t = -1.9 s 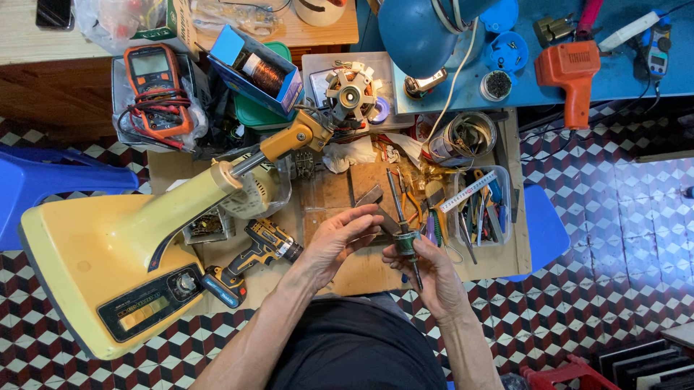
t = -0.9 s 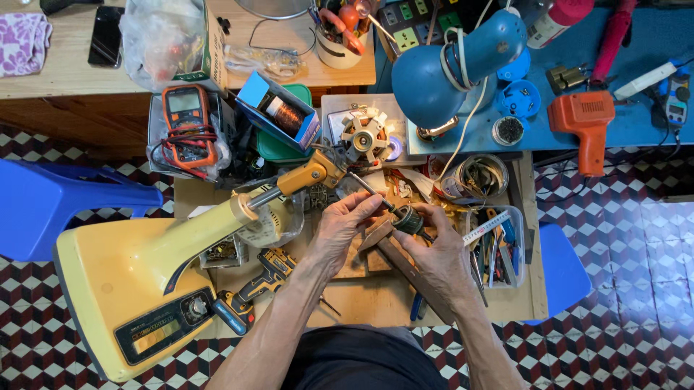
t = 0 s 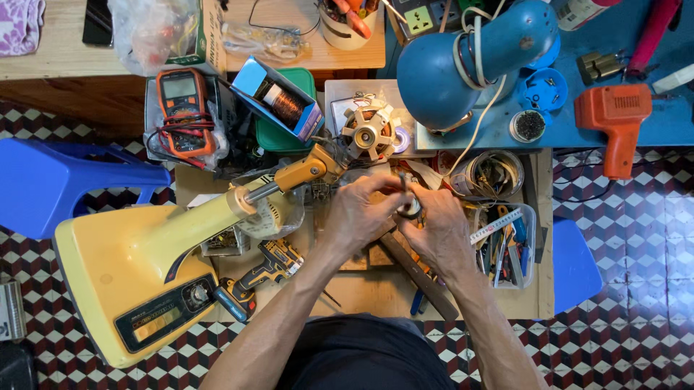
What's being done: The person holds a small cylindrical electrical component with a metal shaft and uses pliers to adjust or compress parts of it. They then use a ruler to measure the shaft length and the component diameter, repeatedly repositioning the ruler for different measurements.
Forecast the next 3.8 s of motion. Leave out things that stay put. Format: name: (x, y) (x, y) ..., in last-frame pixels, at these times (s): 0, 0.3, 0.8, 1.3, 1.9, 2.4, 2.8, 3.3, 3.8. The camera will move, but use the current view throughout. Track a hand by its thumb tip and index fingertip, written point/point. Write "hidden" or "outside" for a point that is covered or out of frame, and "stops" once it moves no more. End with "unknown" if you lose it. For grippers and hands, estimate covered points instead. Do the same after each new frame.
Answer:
green motor rotor with metal shaft: (409, 206) (404, 226) (394, 228) (417, 229) (398, 229) (467, 225) (417, 230) (419, 219) (419, 204)
left hand: (404, 198)/(404, 191) (382, 210)/(382, 193) (371, 237)/(366, 220) (377, 229)/(375, 216) (377, 233)/(374, 220) (377, 229)/(374, 216) (376, 229)/(375, 217) (380, 226)/(376, 213) (378, 223)/(372, 203)
right hand: (399, 222)/(410, 188) (395, 232)/(408, 213) (382, 233)/(399, 213) (410, 233)/(421, 218) (387, 234)/(405, 216) (434, 234)/(468, 219) (403, 231)/(422, 216) (405, 223)/(411, 223) (433, 197)/(422, 203)

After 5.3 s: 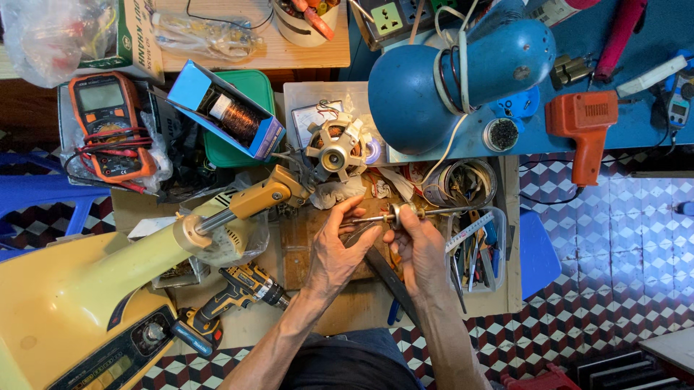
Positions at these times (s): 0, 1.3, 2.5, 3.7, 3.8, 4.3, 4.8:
green motor rotor with metal shaft: (399, 216) (383, 220) (369, 223) stops
left hand: (378, 232)/(361, 197) (379, 236)/(375, 202) (379, 236)/(362, 205) (368, 239)/(360, 204) (370, 238)/(359, 204) (364, 242)/(358, 204) (368, 238)/(359, 203)
right hand: (406, 210)/(398, 213) (373, 231)/(384, 205) (360, 235)/(371, 211) (362, 243)/(367, 209) stops

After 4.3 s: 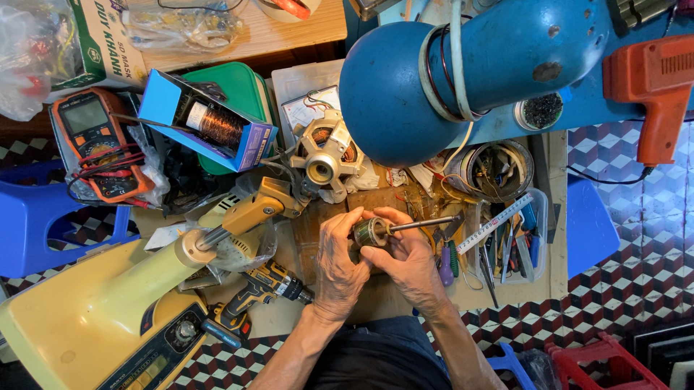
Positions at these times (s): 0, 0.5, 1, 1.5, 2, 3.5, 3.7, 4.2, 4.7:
green motor rotor with metal shaft: (371, 233) (373, 231) (373, 232) (374, 233) (365, 249) (368, 253) (370, 246) (366, 237) (371, 230)
left hand: (373, 249)/(359, 212) (376, 245)/(360, 211) (376, 246)/(360, 210) (373, 250)/(365, 214) (367, 265)/(354, 232) (367, 271)/(362, 238) (371, 261)/(366, 233) (374, 250)/(353, 218) (381, 242)/(357, 212)
right hand: (367, 254)/(377, 211) (370, 251)/(378, 210) (372, 250)/(378, 209) (370, 249)/(379, 209) (361, 266)/(369, 225) (363, 271)/(379, 224) (366, 266)/(378, 218) (365, 261)/(378, 211) (369, 252)/(382, 204)

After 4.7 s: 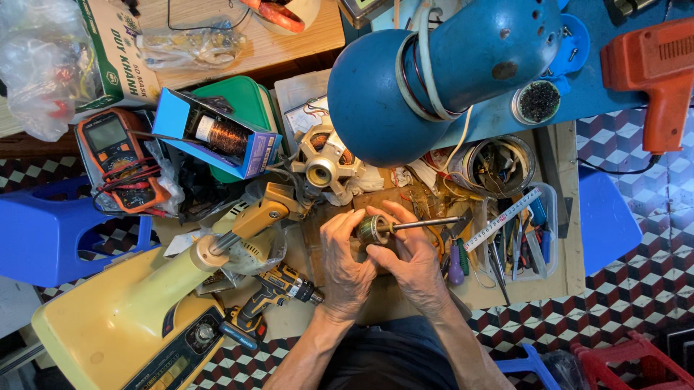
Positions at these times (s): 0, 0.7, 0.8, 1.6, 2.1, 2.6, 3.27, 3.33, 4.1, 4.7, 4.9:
green motor rotor with metal shaft: (373, 230) (368, 233) (368, 232) (364, 244) (373, 257) (381, 264) (380, 273) (380, 274) (367, 284) (368, 269) (369, 269)
left hand: (384, 241)/(358, 212) (379, 244)/(352, 215) (379, 245)/(351, 216) (375, 260)/(356, 228) (377, 275)/(363, 243) (373, 293)/(352, 255) (362, 293)/(357, 275) (361, 293)/(357, 276) (372, 313)/(356, 268) (381, 291)/(363, 254) (382, 291)/(363, 256)
right hand: (372, 251)/(384, 204) (368, 252)/(380, 206) (367, 253)/(379, 207) (383, 248)/(384, 218) (395, 249)/(387, 235) (408, 258)/(398, 247) (405, 269)/(399, 260) (405, 271)/(398, 260) (388, 284)/(385, 263) (394, 266)/(388, 251) (394, 265)/(387, 250)

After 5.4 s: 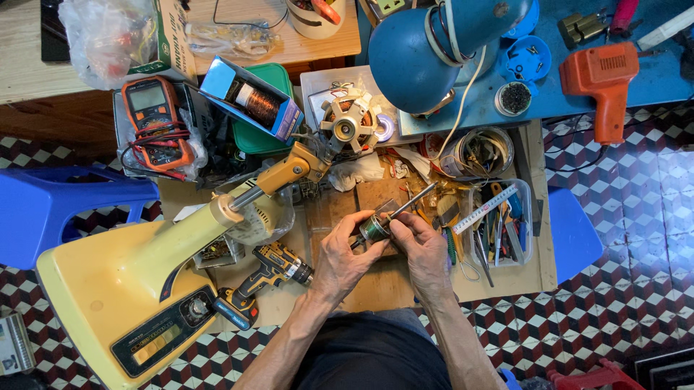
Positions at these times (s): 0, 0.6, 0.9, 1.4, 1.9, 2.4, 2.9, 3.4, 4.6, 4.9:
green motor rotor with metal shaft: (375, 227) (402, 219) (410, 220) (361, 245) (347, 227) (347, 221) (345, 226) (343, 224) stops
short white measuring ruler: (485, 208) (485, 208) (485, 208) (485, 208) (489, 213) (425, 231) (411, 238) (460, 205) (416, 215) (412, 215)
left hand: (386, 244)/(371, 213) (377, 246)/(351, 197) (358, 249)/(338, 210) (377, 254)/(367, 232) (343, 227)/(351, 222) (342, 221)/(354, 218) (343, 225)/(348, 223) (339, 223)/(344, 221) stops
right hand: (396, 224)/(388, 214) (408, 225)/(404, 216) (415, 221)/(410, 218) (421, 241)/(422, 233) (487, 195)/(490, 204) (437, 242)/(431, 231) (421, 240)/(418, 231) (459, 216)/(459, 205) (412, 217)/(416, 210) (410, 217)/(413, 211)

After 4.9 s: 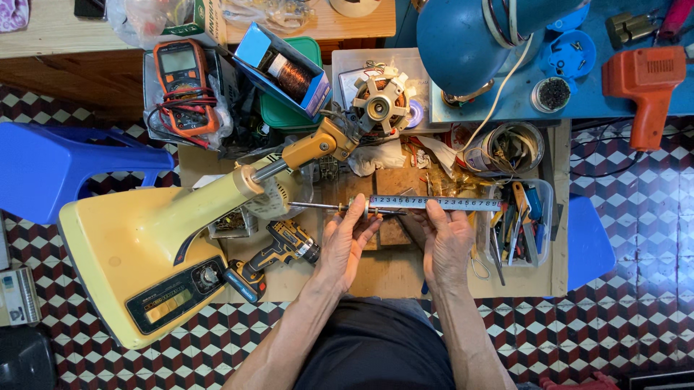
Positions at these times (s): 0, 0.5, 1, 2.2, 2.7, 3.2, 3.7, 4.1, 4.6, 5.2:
green motor rotor with metal shaft: (359, 207) (356, 208) (355, 209) (346, 201) (346, 201) (347, 201) (346, 201) (347, 201) (347, 203) (383, 214)
short white measuring ruler: (435, 204) (432, 205) (429, 206) (425, 197) (425, 197) (425, 197) (424, 198) (425, 198) (431, 203) (532, 226)
left hand: (358, 201)/(361, 206) (355, 201)/(358, 205) (354, 202)/(357, 206) (345, 194)/(353, 197) (345, 194)/(354, 197) (345, 193)/(353, 198) (345, 194)/(354, 198) (346, 194)/(354, 198) (347, 197)/(351, 198) (401, 222)/(384, 200)
right hand: (432, 206)/(435, 200) (429, 208)/(431, 203) (427, 208)/(428, 204) (423, 200)/(422, 195) (423, 198)/(422, 194) (423, 198)/(422, 194) (422, 200)/(422, 193) (423, 200)/(424, 194) (432, 207)/(434, 198) (433, 242)/(443, 221)

